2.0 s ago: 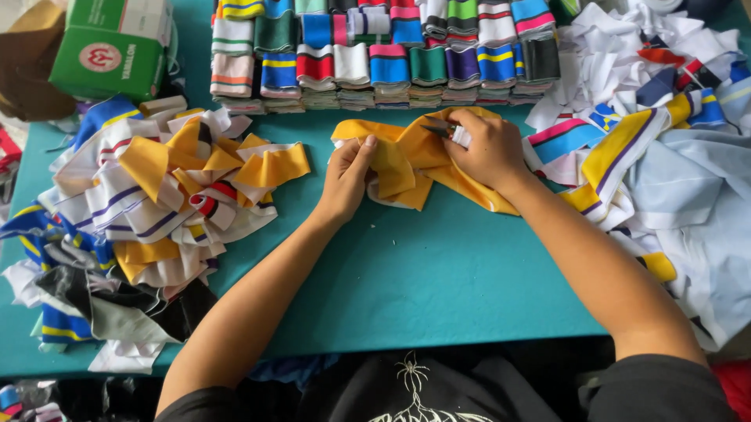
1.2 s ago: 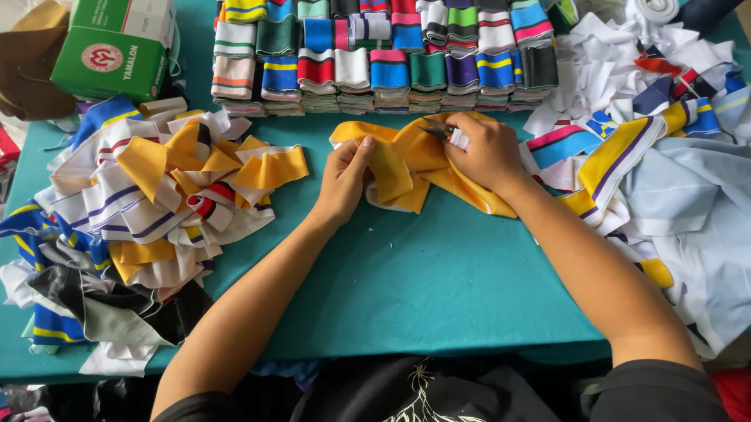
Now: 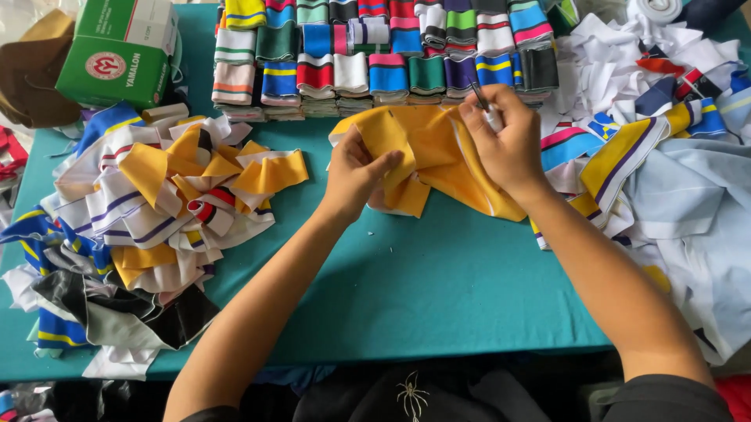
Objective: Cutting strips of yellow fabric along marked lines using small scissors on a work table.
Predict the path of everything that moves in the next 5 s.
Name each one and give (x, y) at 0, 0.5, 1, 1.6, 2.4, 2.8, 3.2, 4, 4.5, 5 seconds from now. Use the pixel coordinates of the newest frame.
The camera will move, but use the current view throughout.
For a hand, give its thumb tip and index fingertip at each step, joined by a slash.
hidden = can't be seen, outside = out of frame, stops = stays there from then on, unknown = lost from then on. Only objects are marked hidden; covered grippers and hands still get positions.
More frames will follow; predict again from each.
yellow fabric piece: (427, 152) (433, 144) (436, 141) (434, 141) (436, 138) (435, 137) (434, 135) (428, 145) (426, 146) (413, 149)
small scissors with white-wrapped handle: (487, 109) (417, 166) (418, 164) (422, 168) (424, 154) (427, 151) (427, 152) (434, 146) (433, 144) (452, 135)
left hand: (402, 152)/(389, 129) (375, 141)/(333, 89) (401, 154)/(389, 107) (410, 158)/(384, 101) (417, 165)/(383, 95) (423, 169)/(390, 97) (424, 170)/(391, 97) (433, 182)/(404, 106) (433, 186)/(408, 109) (368, 128)/(365, 100)
right hand: (464, 104)/(466, 103) (423, 152)/(418, 177) (425, 145)/(421, 181) (424, 151)/(419, 184) (429, 139)/(427, 175) (432, 136)/(428, 173) (430, 137)/(430, 176) (436, 125)/(429, 166) (433, 121)/(420, 158) (439, 141)/(454, 134)

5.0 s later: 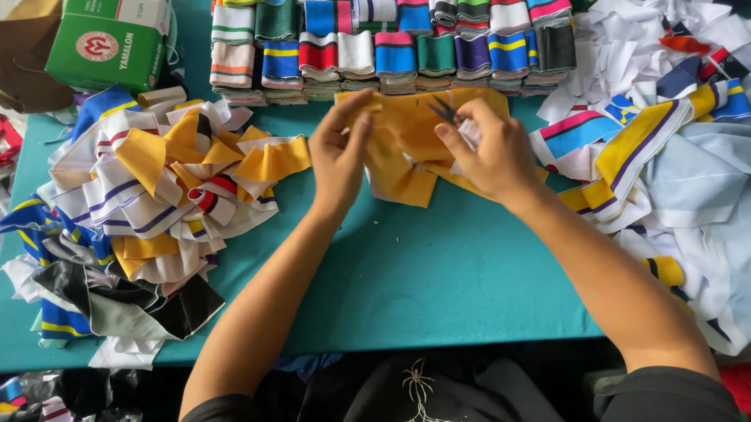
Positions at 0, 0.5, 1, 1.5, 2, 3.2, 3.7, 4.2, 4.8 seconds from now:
yellow fabric piece: (418, 138) (424, 82) (446, 98) (440, 116) (422, 135) (432, 120) stops
small scissors with white-wrapped handle: (459, 123) (570, 52) (588, 48) (527, 84) (486, 121) (422, 138) (426, 132) (429, 133) (433, 130)
left hand: (371, 116)/(369, 87) (328, 96)/(339, 59) (356, 110)/(375, 82) (395, 130)/(396, 115) (389, 128)/(361, 84) (397, 123)/(379, 71) (410, 123)/(395, 68) (410, 123)/(386, 68) (423, 133)/(395, 69)
right hand: (445, 130)/(461, 122) (539, 51)/(542, 54) (572, 53)/(569, 47) (502, 95)/(510, 71) (475, 141)/(480, 129) (431, 125)/(430, 162) (438, 121)/(436, 141) (436, 126)/(443, 150) (438, 122)/(439, 148)

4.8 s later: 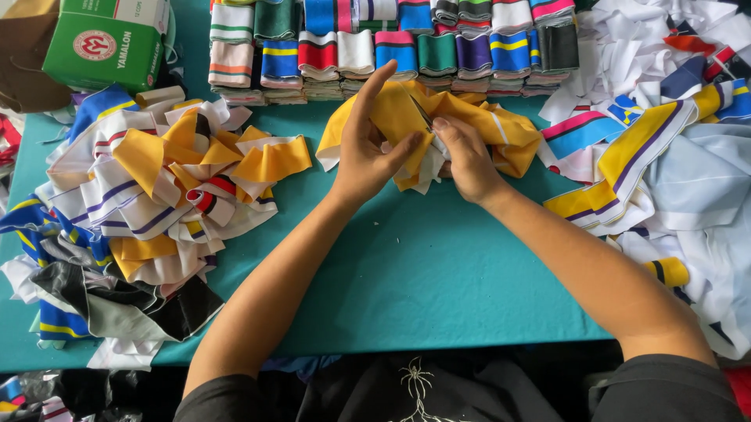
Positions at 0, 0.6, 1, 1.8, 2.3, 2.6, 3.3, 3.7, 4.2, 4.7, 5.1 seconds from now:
yellow fabric piece: (425, 120) (426, 115) (424, 116) (423, 114) (421, 115) (421, 115) (419, 116) (420, 117) (414, 115) (418, 125) (433, 155)
small scissors with white-wrapped handle: (432, 129) (426, 131) (427, 128) (431, 131) (428, 129) (431, 127) (435, 128) (439, 129) (440, 129) (499, 111) (479, 115)
left hand: (422, 132)/(393, 67) (405, 117)/(378, 62) (413, 122)/(383, 63) (415, 124)/(381, 61) (420, 132)/(389, 64) (428, 136)/(393, 66) (431, 143)/(397, 65) (439, 149)/(404, 66) (421, 134)/(389, 63) (342, 97)/(352, 61) (346, 92)/(355, 70)
right hand: (437, 121)/(438, 147) (432, 124)/(436, 152) (433, 122)/(437, 149) (434, 120)/(441, 150) (433, 120)/(439, 149) (437, 117)/(441, 148) (439, 114)/(436, 144) (442, 110)/(432, 138) (439, 123)/(439, 141) (496, 128)/(504, 126) (469, 133)/(483, 115)

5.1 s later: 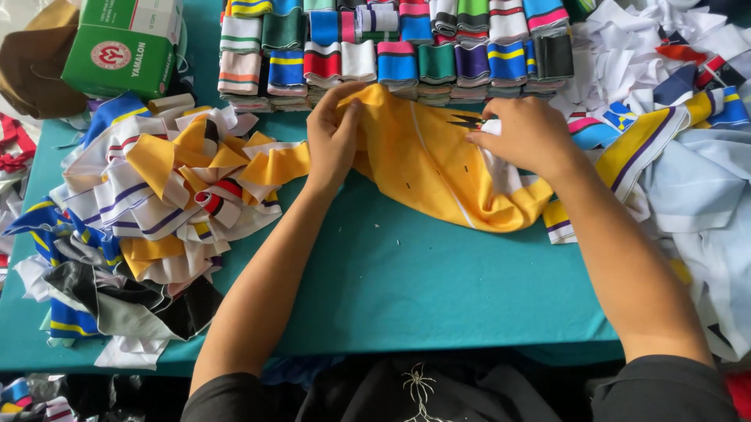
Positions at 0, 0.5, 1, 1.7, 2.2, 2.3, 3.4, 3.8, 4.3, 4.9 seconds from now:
yellow fabric piece: (437, 162) (461, 146) (445, 158) (466, 135) stops
small scissors with white-wrapped handle: (481, 123) (556, 75) (452, 146) (425, 158) (431, 152) (430, 154) stops
left hand: (352, 101)/(361, 80) (376, 109)/(386, 93) (404, 139)/(404, 96) (404, 139)/(388, 84) (417, 144)/(384, 85) (416, 143)/(386, 86) (412, 138)/(399, 99) (415, 142)/(396, 95) (417, 143)/(396, 94) (413, 140)/(390, 88)
right hand: (472, 140)/(485, 123) (539, 78)/(556, 78) (450, 117)/(441, 135) (427, 139)/(426, 165) (437, 139)/(437, 168) (436, 137)/(437, 170) (433, 144)/(438, 178) (431, 143)/(433, 176) stops

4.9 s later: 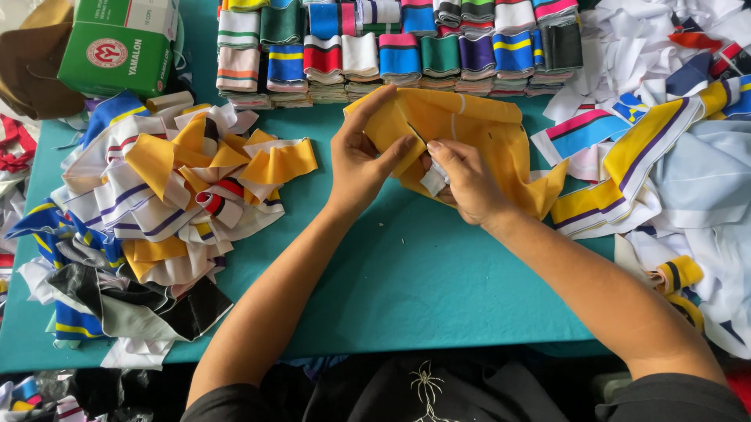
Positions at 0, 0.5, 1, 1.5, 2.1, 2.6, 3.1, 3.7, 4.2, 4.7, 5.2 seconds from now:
yellow fabric piece: (467, 134) (470, 132) (471, 134) (472, 134) (475, 134) (474, 131) (475, 132) (442, 157) (474, 121) (462, 143) (450, 138)
small scissors with white-wrapped handle: (428, 154) (432, 151) (435, 150) (435, 148) (438, 143) (442, 143) (442, 141) (472, 130) (589, 70) (517, 113) (478, 129)
left hand: (412, 136)/(388, 83) (419, 142)/(392, 82) (424, 148)/(399, 85) (426, 149)/(399, 84) (434, 158)/(408, 88) (438, 168)/(412, 91) (441, 169)/(412, 84) (361, 108)/(367, 82) (357, 117)/(348, 79) (367, 140)/(388, 100) (389, 141)/(376, 88)
right hand: (427, 135)/(436, 169) (431, 133)/(434, 166) (436, 136)/(438, 166) (436, 133)/(438, 165) (439, 126)/(443, 161) (439, 125)/(443, 162) (433, 118)/(437, 157) (455, 141)/(474, 120) (572, 83)/(569, 70) (500, 116)/(510, 109) (460, 118)/(461, 122)

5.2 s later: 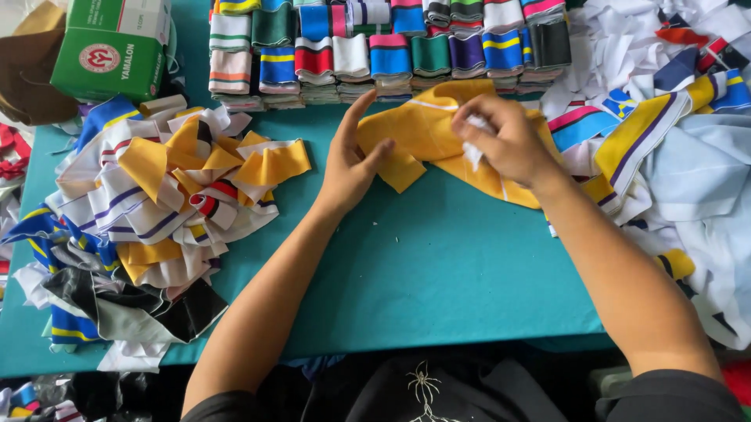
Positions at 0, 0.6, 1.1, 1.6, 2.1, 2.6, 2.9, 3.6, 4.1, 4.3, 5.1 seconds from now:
yellow fabric piece: (446, 136) (449, 126) (463, 123) stops
small scissors with white-wrapped handle: (474, 127) (434, 162) (425, 139) (421, 142) (424, 141) (428, 138) stops
left hand: (386, 140)/(371, 87) (397, 143)/(361, 78) (405, 127)/(371, 62) (398, 123)/(369, 66) (403, 126)/(377, 65) (396, 118)/(351, 61) (411, 129)/(364, 64) (412, 130)/(396, 79) (413, 131)/(387, 77) (414, 131)/(384, 74) (413, 131)/(376, 73)
right hand: (456, 116)/(457, 119) (433, 142)/(444, 183) (428, 118)/(434, 161) (423, 124)/(443, 160) (428, 125)/(444, 166) (435, 126)/(442, 163) (433, 129)/(444, 161) (436, 128)/(447, 161) (434, 128)/(445, 159) stops

